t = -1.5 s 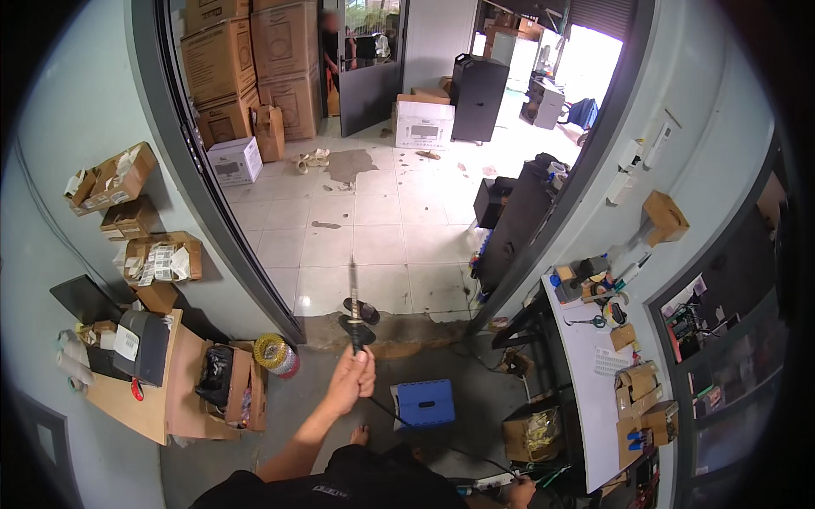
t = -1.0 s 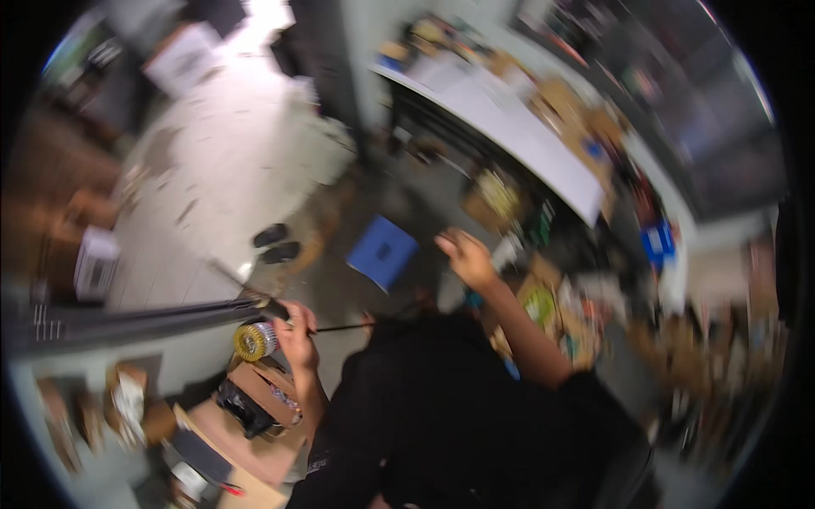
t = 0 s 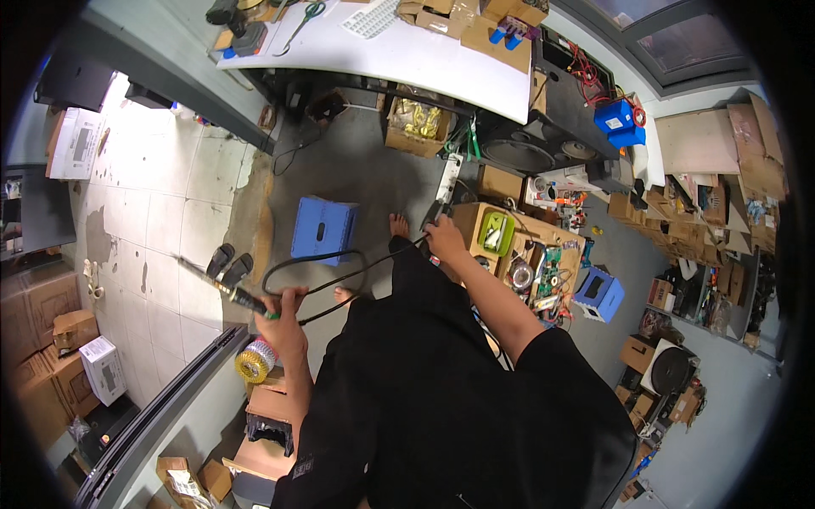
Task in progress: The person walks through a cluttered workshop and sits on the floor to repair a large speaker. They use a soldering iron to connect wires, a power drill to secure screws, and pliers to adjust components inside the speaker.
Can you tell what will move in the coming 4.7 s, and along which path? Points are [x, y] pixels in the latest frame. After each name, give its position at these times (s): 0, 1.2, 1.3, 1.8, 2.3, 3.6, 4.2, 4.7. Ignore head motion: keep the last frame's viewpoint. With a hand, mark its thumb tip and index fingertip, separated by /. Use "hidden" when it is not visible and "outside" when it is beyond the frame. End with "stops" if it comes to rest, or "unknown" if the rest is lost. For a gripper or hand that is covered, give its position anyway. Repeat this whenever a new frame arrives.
soldering iron with black and green handle: [230, 291] [264, 250] [254, 256] [154, 414] [214, 353] [111, 321] [81, 262] [50, 245]
left hand: [289, 290]/[277, 304] [316, 264]/[301, 278] [297, 265]/[290, 280] [170, 403]/[180, 408] [224, 359]/[244, 347] [137, 334]/[131, 320] [101, 304]/[107, 299] [117, 296]/[121, 292]
right hand: [428, 235]/[428, 231] [499, 192]/[497, 189] [505, 182]/[503, 180] [589, 166]/[580, 161] [526, 13]/[525, 25] [116, 347]/[113, 343] [89, 284]/[93, 285] [52, 247]/[53, 250]

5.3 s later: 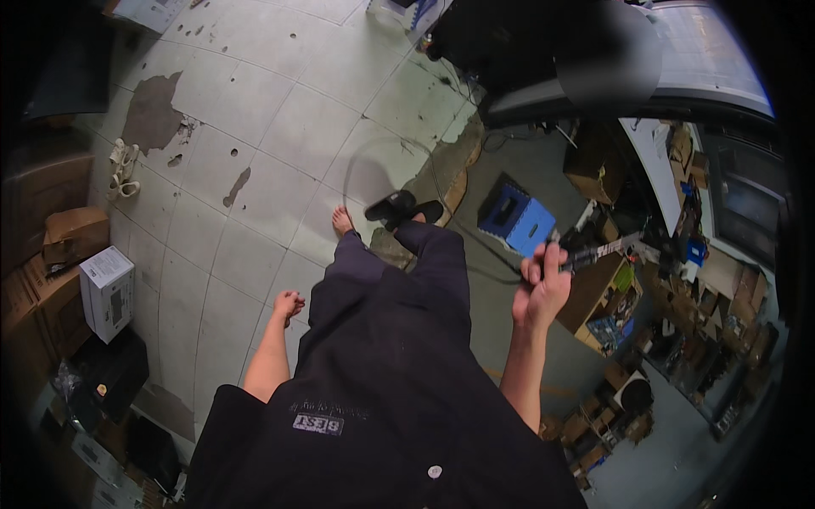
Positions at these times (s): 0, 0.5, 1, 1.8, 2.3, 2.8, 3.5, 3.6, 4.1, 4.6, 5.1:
soldering iron with black and green handle: [591, 255] [647, 223] [604, 144] [104, 152] [52, 179] [53, 195] [59, 194] [64, 193] [54, 172] [56, 188] [58, 203]
left hand: [294, 289]/[298, 292] [364, 235]/[361, 243] [332, 227]/[335, 232] [270, 312]/[274, 314] [174, 303]/[179, 299] [146, 287]/[150, 288] [118, 295]/[124, 295] [94, 298]/[98, 297] unknown
right hand: [556, 243]/[555, 258] [614, 215]/[617, 226] [562, 150]/[564, 158] [110, 179]/[115, 174] [57, 200]/[61, 199] [56, 209]/[59, 209] [61, 209]/[62, 210] [66, 207]/[67, 207] [58, 190]/[59, 191] [61, 204]/[61, 205] [61, 219]/[62, 218]

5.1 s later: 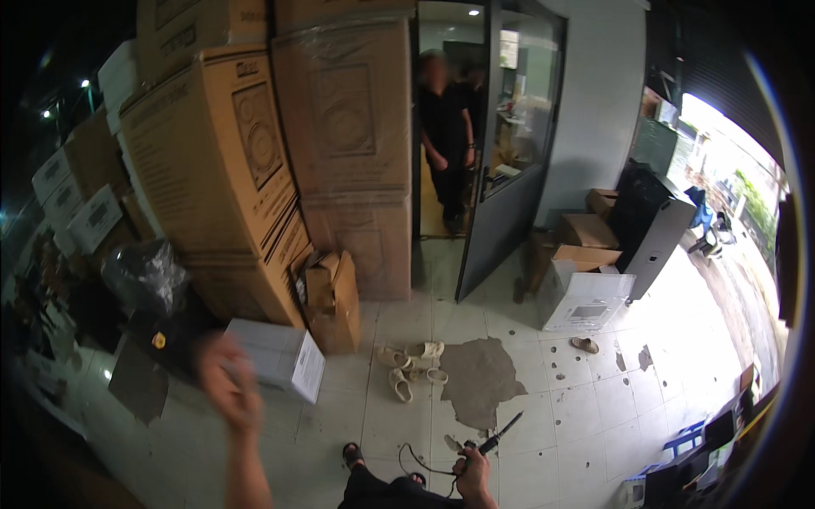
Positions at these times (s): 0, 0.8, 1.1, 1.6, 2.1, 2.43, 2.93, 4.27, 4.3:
soldering iron with black and green handle: [494, 439] [511, 450] [517, 451] [516, 451] [519, 451] stops
left hand: [260, 376]/[248, 360] [389, 503]/[396, 504] [387, 501]/[395, 499] [382, 494]/[386, 500] [388, 495]/[390, 501] [391, 497]/[391, 503] [390, 497]/[394, 503] [388, 492]/[386, 500] [388, 492]/[387, 499]
right hand: [472, 449]/[473, 450] [484, 455]/[486, 456] [488, 456]/[490, 458] [488, 455]/[490, 456] [492, 456]/[494, 457] stops

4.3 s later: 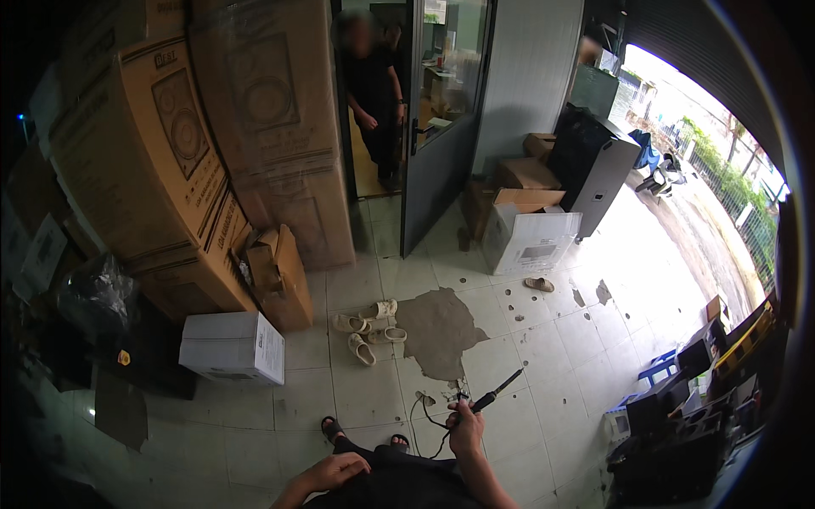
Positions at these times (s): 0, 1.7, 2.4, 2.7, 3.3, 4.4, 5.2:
soldering iron with black and green handle: [490, 396] [481, 392] [497, 400] [493, 400] [480, 385] [217, 391] [58, 386]
right hand: [463, 402]/[467, 406] [464, 402]/[468, 406] [466, 402]/[468, 406] [462, 403]/[464, 406] [448, 401]/[452, 404] [218, 411]/[222, 410] [64, 391]/[62, 393]

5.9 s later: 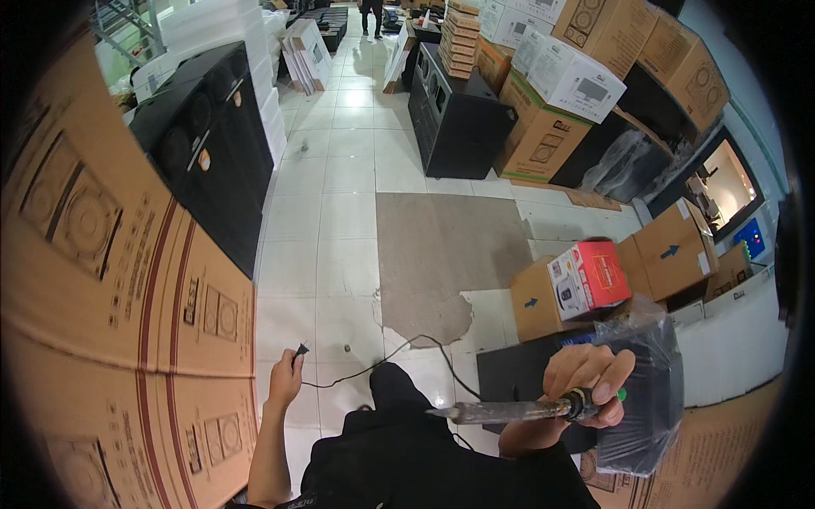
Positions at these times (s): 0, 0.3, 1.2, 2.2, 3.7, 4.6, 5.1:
soldering iron with black and green handle: [570, 405] [447, 139] [377, 27] outside outside outside outside
left hand: [301, 357]/[298, 360] [297, 254]/[296, 262] [326, 66]/[324, 68] [351, 18]/[350, 20] outside outside outside
right hand: [615, 411]/[599, 391] [483, 141]/[464, 125] [378, 25]/[381, 28] outside outside outside outside

